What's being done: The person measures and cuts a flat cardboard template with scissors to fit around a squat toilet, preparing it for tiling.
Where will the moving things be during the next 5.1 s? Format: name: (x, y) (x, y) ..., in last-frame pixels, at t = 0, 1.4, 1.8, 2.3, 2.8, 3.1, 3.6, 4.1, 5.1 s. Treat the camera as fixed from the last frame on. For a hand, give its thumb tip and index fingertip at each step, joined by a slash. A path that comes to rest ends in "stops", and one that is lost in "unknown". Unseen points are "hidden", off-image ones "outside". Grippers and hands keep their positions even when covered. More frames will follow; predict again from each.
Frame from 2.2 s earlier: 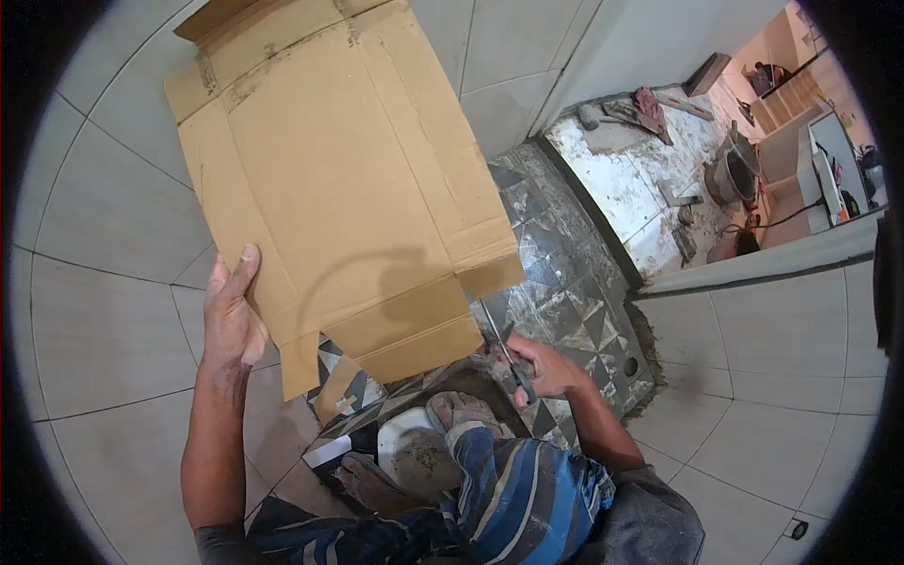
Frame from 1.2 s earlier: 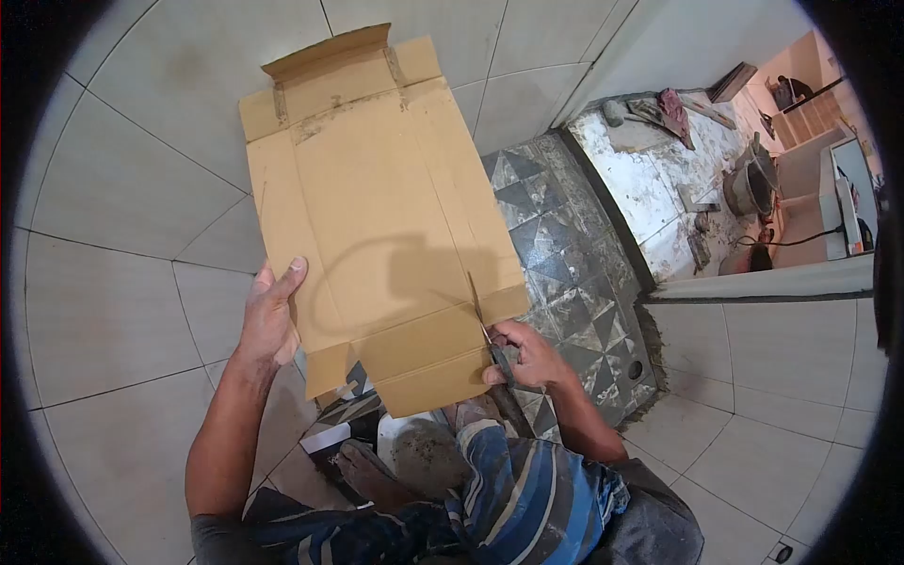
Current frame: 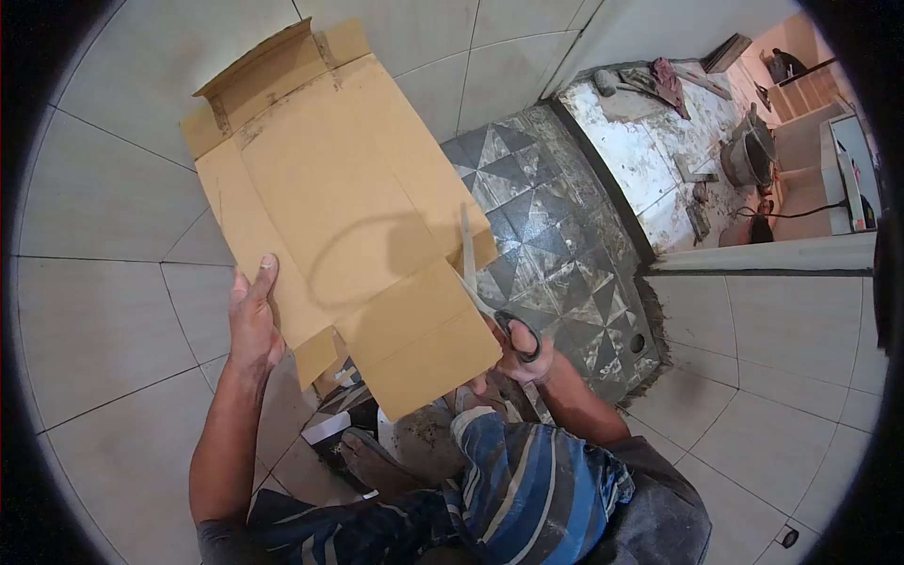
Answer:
flattened brown cardboard box: (339, 215) (330, 193) (330, 194) (332, 191) (335, 194) (331, 195) (334, 195) (338, 194) (342, 200)
black-handled scissors: (480, 299) (487, 337) hidden hidden hidden (486, 344) (482, 342) (501, 347) (502, 359)
right hand: (524, 324)/(466, 347) (499, 356)/(502, 340) (468, 327)/(474, 335) (493, 318)/(494, 327) (487, 334)/(487, 335) (496, 370)/(496, 361) (496, 363)/(495, 350) (522, 369)/(525, 354) (519, 407)/(499, 373)

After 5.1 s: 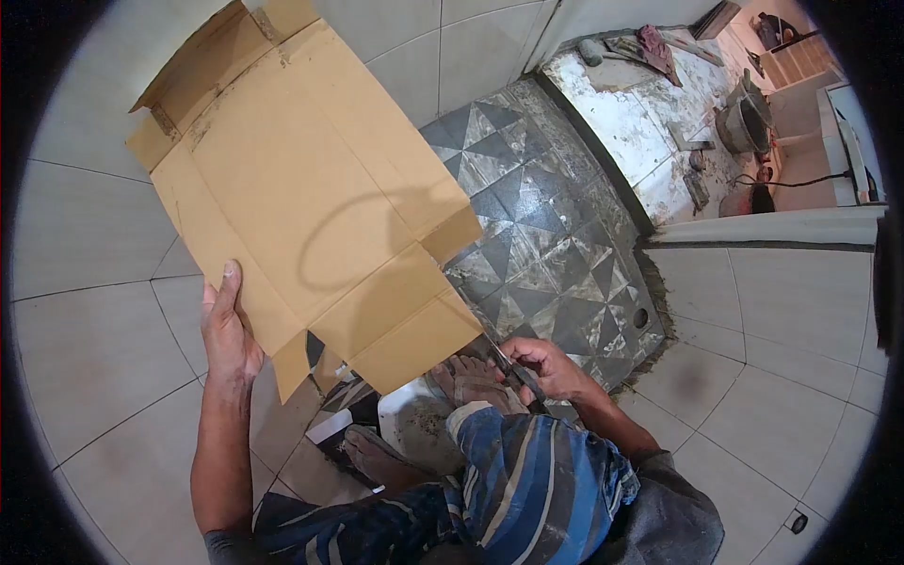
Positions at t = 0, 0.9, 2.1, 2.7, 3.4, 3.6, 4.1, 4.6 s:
flattened brown cardboard box: (305, 191) (307, 189) hidden (329, 190) (330, 192) (342, 224) stops
black-handled scissors: (497, 352) (495, 343) (498, 341) (497, 343) (479, 301) (477, 302) (463, 312) (464, 316)
right hand: (519, 404)/(495, 366) (512, 394)/(501, 367) (511, 389)/(504, 366) (516, 383)/(497, 354) (530, 339)/(465, 341) (541, 330)/(457, 343) (466, 348)/(478, 342) (468, 356)/(474, 346)

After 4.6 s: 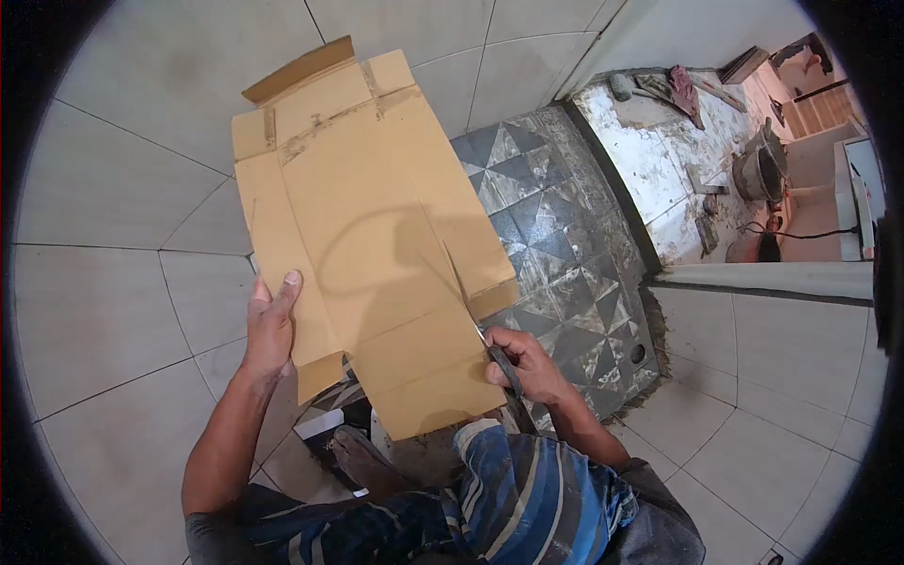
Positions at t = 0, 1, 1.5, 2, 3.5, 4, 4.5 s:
flattened brown cardboard box: (371, 230) (375, 239) (377, 236) (382, 238) stops
left hand: (294, 273)/(292, 255) (301, 267)/(301, 252) (307, 277)/(304, 259) (315, 279)/(312, 260) (338, 304)/(333, 277) stops
right hand: (482, 372)/(486, 364) (470, 376)/(471, 355) (474, 371)/(472, 355) (479, 370)/(481, 356) (486, 371)/(504, 370) (488, 368)/(507, 369) (483, 363)/(498, 366)

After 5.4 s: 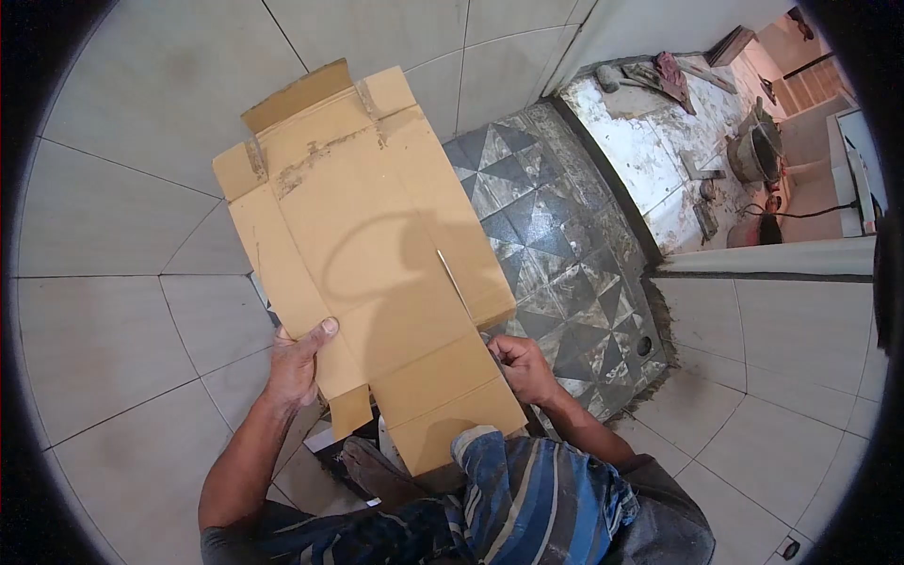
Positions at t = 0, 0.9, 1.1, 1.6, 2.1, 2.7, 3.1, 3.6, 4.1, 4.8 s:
flattened brown cardboard box: (367, 258) (369, 256) (370, 256) (371, 256) (369, 255) (363, 266) (329, 257) (325, 248) (322, 262) (310, 259)
black-handled scissors: (480, 335) (478, 334) (478, 334) (482, 336) (483, 339) (485, 340) (490, 337) (496, 333) (502, 335) (468, 364)
left hand: (333, 323)/(330, 298) (338, 327)/(336, 301) (339, 328)/(337, 303) (340, 331)/(339, 306) (338, 331)/(337, 306) (322, 320)/(326, 305) (294, 304)/(304, 292) (281, 301)/(284, 286) (271, 320)/(280, 309) (271, 321)/(280, 303)
right hand: (479, 362)/(492, 367) (484, 355)/(489, 362) (484, 357)/(492, 362) (472, 352)/(483, 364) (471, 350)/(474, 358) (471, 349)/(469, 349) (463, 355)/(457, 353) (488, 340)/(502, 347) (498, 343)/(526, 347) (475, 382)/(483, 379)

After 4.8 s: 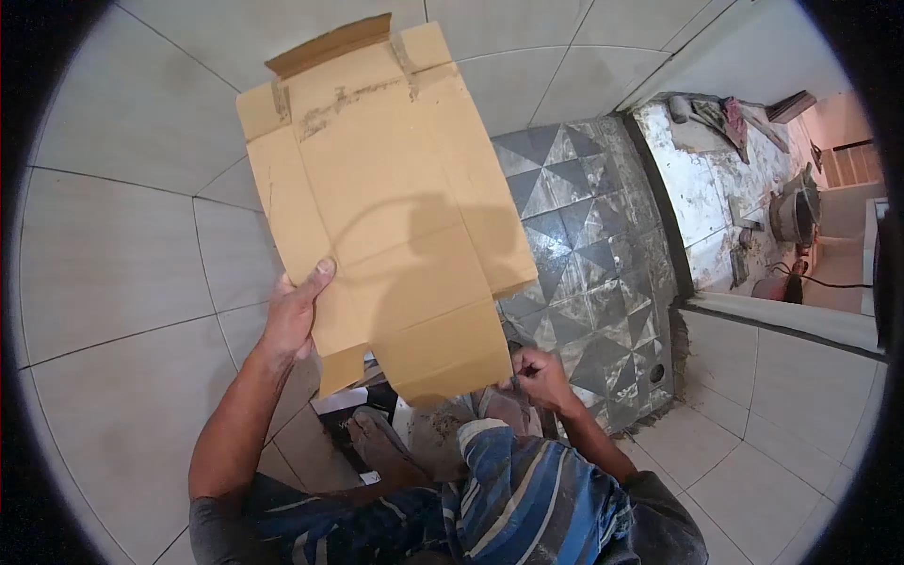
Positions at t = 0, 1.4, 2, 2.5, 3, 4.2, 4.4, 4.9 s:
flattened brown cardboard box: (388, 205) (440, 202) (378, 225) (346, 232) (338, 238) (329, 238) (334, 240) (342, 242)
black-handled scissors: (511, 353) hidden (540, 301) (536, 294) (539, 300) (530, 297) stops
left hand: (329, 263)/(338, 246) (369, 242)/(381, 238) (326, 252)/(331, 247) (307, 251)/(310, 247) (299, 255)/(300, 254) (272, 266)/(278, 263) (270, 268)/(279, 262) (284, 273)/(290, 268)
right hand: (514, 373)/(523, 371) (538, 345)/(534, 329) (536, 314)/(551, 319) (524, 305)/(543, 307) (530, 321)/(548, 320) (524, 323)/(537, 315) (539, 308)/(542, 309) (440, 327)/(432, 311)

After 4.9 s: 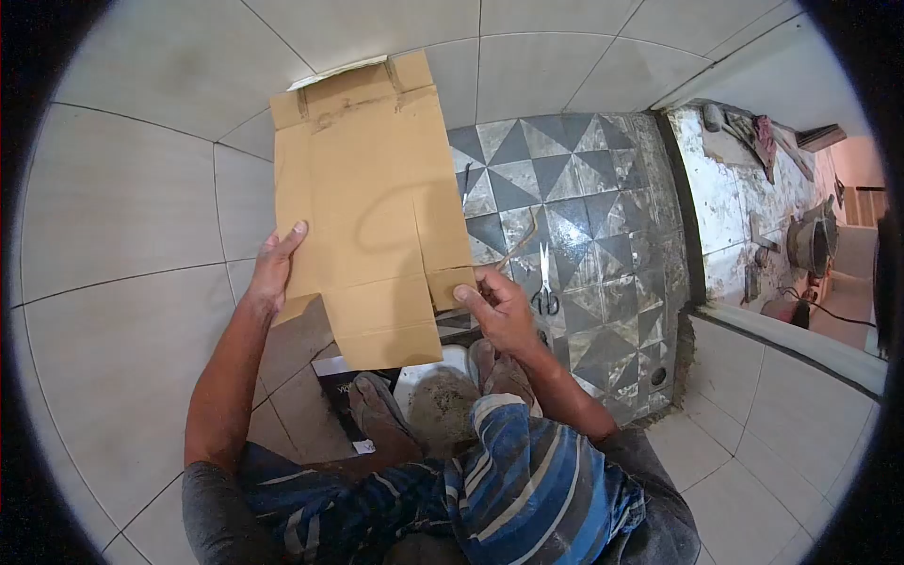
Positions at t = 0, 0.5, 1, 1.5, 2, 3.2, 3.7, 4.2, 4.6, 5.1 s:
flattened brown cardboard box: (367, 201) (374, 226) (349, 231) (376, 228) (474, 213) (590, 192) stops
white square cardboard piece: hidden hidden hidden hidden hidden (360, 307) (395, 362) (419, 294) (417, 291) (414, 288)
left hand: (305, 224)/(311, 220) (320, 242)/(324, 238) (319, 251)/(318, 241) (342, 236)/(339, 229) (431, 201)/(427, 180) (328, 346)/(323, 326) (375, 386)/(377, 393) (367, 381)/(360, 368) (374, 383)/(367, 364) (346, 397)/(342, 387)
right hand: (461, 295)/(455, 278) (463, 302)/(463, 291) (494, 287)/(496, 282) (470, 335)/(461, 320) (537, 334)/(530, 327) (363, 312)/(368, 319) (393, 362)/(403, 356) (413, 299)/(427, 290) (404, 308)/(403, 296) (380, 314)/(376, 307)

